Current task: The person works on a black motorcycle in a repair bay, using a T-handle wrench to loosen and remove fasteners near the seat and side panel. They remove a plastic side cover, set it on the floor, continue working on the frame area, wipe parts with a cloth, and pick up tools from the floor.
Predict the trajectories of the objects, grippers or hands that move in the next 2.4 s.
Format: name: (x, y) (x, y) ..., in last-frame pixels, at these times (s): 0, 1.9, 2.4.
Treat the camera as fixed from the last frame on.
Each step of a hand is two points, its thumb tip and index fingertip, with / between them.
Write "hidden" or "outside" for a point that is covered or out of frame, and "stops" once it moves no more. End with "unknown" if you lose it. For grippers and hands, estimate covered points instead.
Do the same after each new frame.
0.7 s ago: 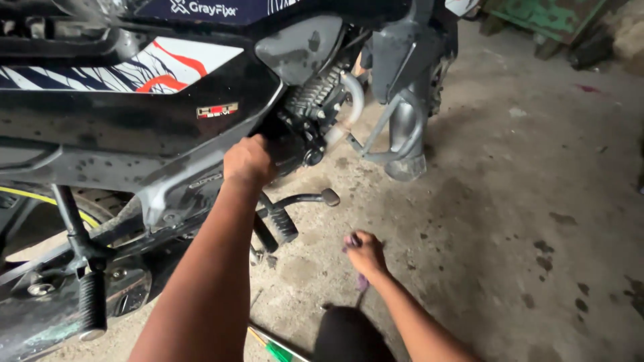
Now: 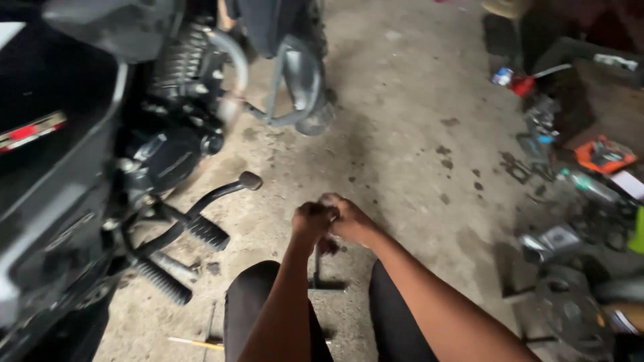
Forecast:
metal T-handle wrench: (317, 265) (302, 242) (350, 201)
thin yellow-handled tool: (201, 344) hidden (369, 234)
left hand: (329, 210)/(328, 207) (301, 239)/(291, 233) (352, 196)/(345, 203)
right hand: (329, 228)/(323, 198) (297, 350)/(295, 347) (369, 264)/(368, 255)

